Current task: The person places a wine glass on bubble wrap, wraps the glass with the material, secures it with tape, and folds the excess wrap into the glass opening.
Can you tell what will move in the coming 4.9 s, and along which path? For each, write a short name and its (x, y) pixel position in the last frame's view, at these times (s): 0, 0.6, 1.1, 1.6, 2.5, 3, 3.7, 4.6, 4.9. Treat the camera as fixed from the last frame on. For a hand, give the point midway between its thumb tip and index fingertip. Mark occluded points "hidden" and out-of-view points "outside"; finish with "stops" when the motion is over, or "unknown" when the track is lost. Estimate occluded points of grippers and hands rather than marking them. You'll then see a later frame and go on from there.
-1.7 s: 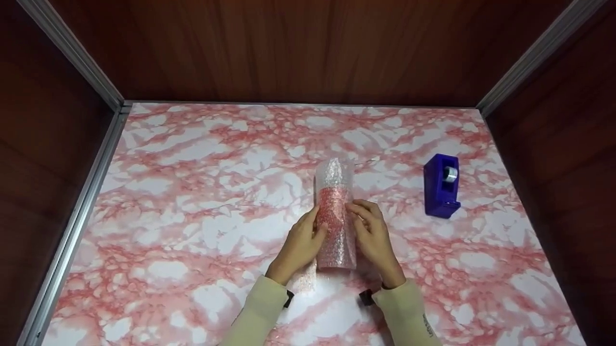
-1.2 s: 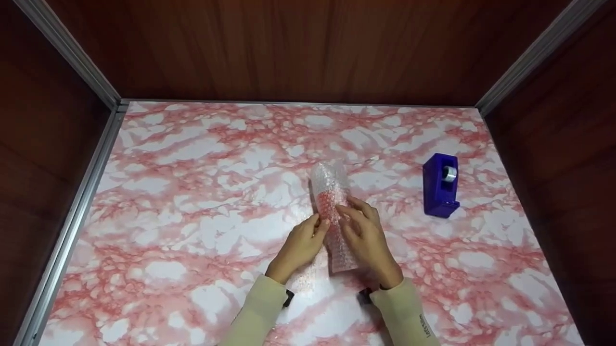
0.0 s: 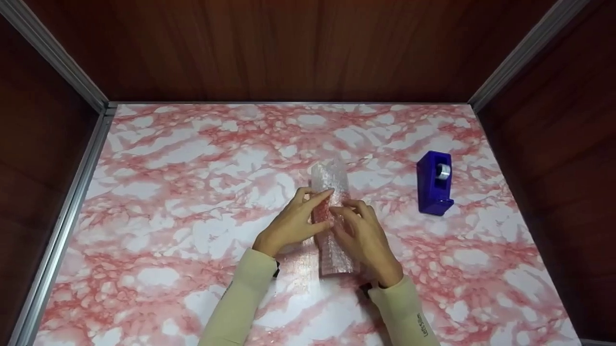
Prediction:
right hand: (337, 214) (342, 220) (346, 216) (375, 201) (449, 186) (450, 187) (452, 189) (453, 199) (451, 200)

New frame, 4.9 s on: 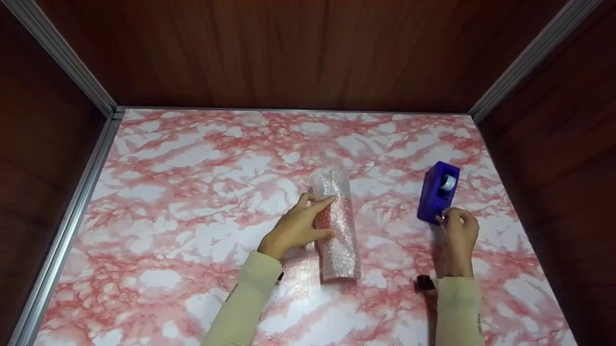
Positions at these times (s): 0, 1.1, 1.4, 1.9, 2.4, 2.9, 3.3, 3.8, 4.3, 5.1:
piece of clear tape: (445, 210) (439, 217) (431, 221) (423, 219) (413, 214) (399, 217) (378, 212) (352, 212) (337, 214) hidden
right hand: (451, 208) (443, 215) (435, 218) (428, 216) (418, 213) (403, 209) (382, 206) (359, 208) (343, 211) (338, 214)

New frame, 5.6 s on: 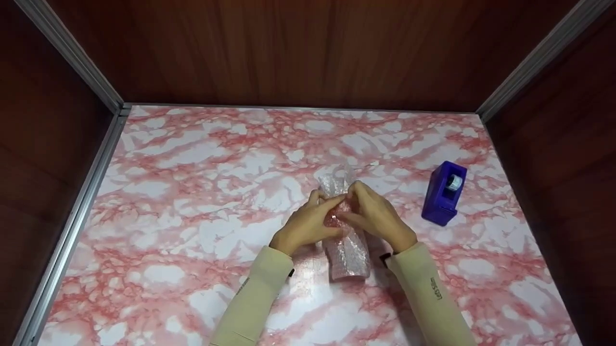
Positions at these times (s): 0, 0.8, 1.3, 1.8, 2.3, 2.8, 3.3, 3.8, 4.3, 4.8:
red glass in bubble wrap: (344, 224) (344, 225) (343, 224) (344, 223) (345, 212) (344, 199) (343, 202) stops
left hand: (350, 210) (344, 199) (330, 196) (338, 211) (339, 197) (334, 197) (332, 200) (328, 198) (334, 206) (337, 208)
right hand: (348, 204) (351, 201) (349, 200) (348, 201) (352, 191) (352, 195) (355, 202) (365, 203) stops

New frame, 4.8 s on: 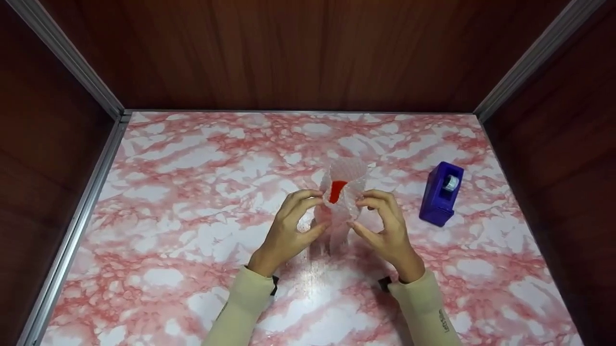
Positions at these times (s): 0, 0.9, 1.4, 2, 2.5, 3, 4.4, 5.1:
right hand: (358, 208) (352, 213) (351, 214) (350, 212) (347, 213) (347, 214) (345, 208) (343, 207)

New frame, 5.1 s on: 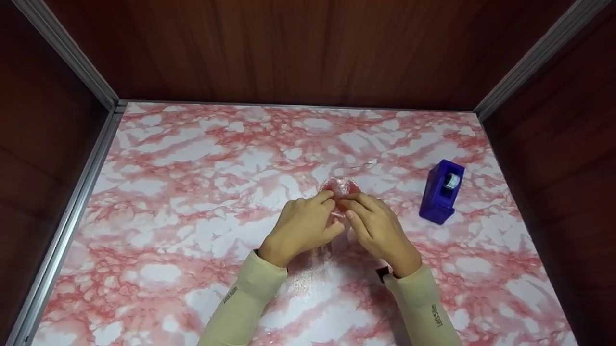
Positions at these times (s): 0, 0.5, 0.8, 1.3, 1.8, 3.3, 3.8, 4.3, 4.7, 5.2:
right hand: (346, 204) (345, 203) (345, 193) (343, 202) (342, 192) (343, 192) (346, 211) (343, 197) (349, 215) (342, 204)

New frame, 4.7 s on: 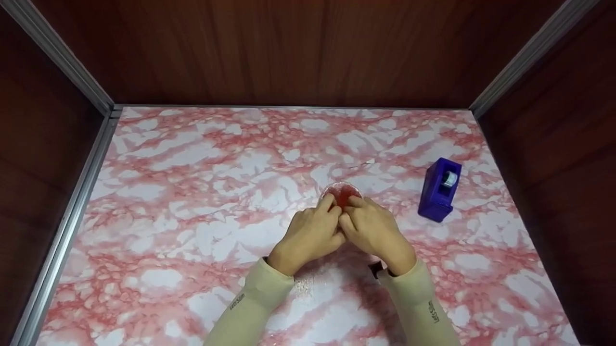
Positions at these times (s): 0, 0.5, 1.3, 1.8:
right hand: (349, 215) (342, 204) (351, 203) (355, 204)

